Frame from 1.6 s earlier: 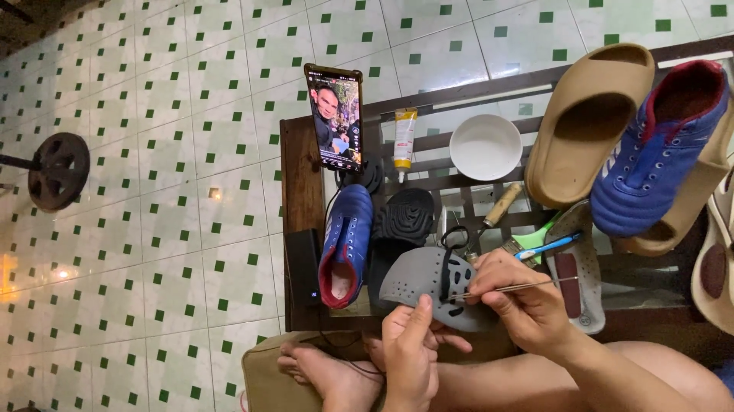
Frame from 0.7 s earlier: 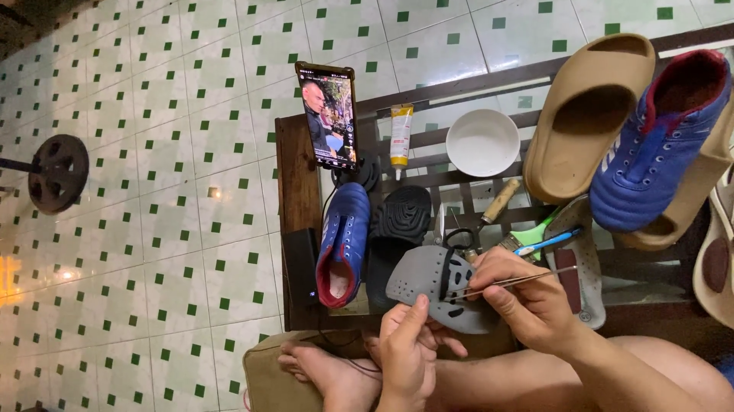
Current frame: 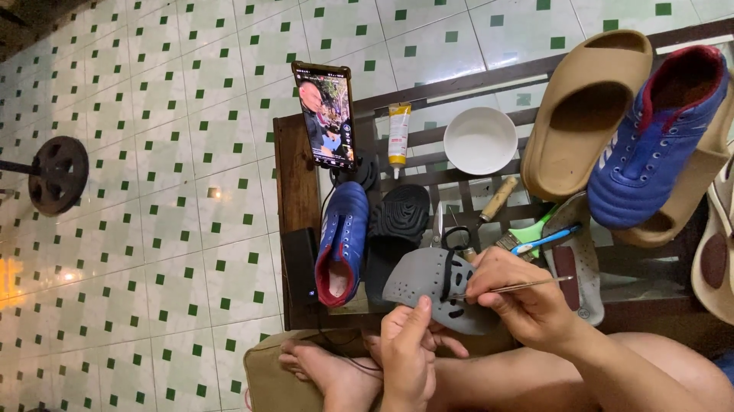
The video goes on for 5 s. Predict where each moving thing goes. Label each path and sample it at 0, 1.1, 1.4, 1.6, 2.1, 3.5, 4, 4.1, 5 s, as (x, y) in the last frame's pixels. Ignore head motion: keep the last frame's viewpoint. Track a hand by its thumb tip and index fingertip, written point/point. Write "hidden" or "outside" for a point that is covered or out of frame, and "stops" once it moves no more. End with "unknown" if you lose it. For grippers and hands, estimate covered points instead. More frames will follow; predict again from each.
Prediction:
thin metal tool: (510, 287) (511, 277) (509, 278) (509, 278) (513, 277) (520, 283) stops
right hand: (478, 300)/(472, 301) (481, 289)/(474, 288) (479, 292)/(472, 290) (478, 292)/(473, 292) (482, 287)/(474, 286) (487, 294)/(481, 292) (494, 290)/(484, 287) (494, 289)/(485, 288) (491, 293)/(482, 292)

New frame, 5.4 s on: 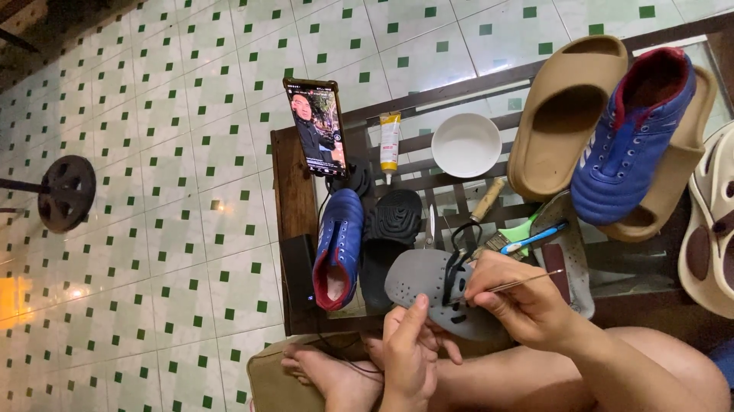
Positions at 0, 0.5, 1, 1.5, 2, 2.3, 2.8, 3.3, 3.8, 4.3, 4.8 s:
left hand: (417, 300)/(437, 305) (424, 298)/(445, 309) (423, 298)/(444, 309) (423, 299)/(436, 316) (419, 299)/(428, 317) (421, 300)/(429, 316) (419, 301)/(423, 324) (421, 299)/(434, 316) (422, 299)/(436, 314) (421, 302)/(429, 321) (422, 300)/(433, 316)
right hand: (474, 301)/(471, 299) (484, 292)/(473, 290) (480, 294)/(472, 294) (478, 298)/(472, 299) (481, 291)/(472, 288) (480, 291)/(472, 291) (477, 293)/(472, 295) (484, 289)/(474, 286) (478, 296)/(472, 294) stops

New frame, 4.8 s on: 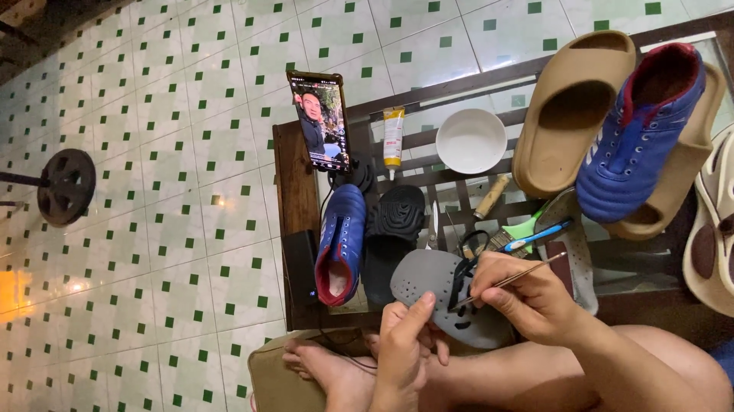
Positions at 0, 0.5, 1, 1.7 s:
right hand: (484, 296)/(476, 298) (487, 284)/(475, 281) (484, 284)/(472, 282) (476, 293)/(471, 294)

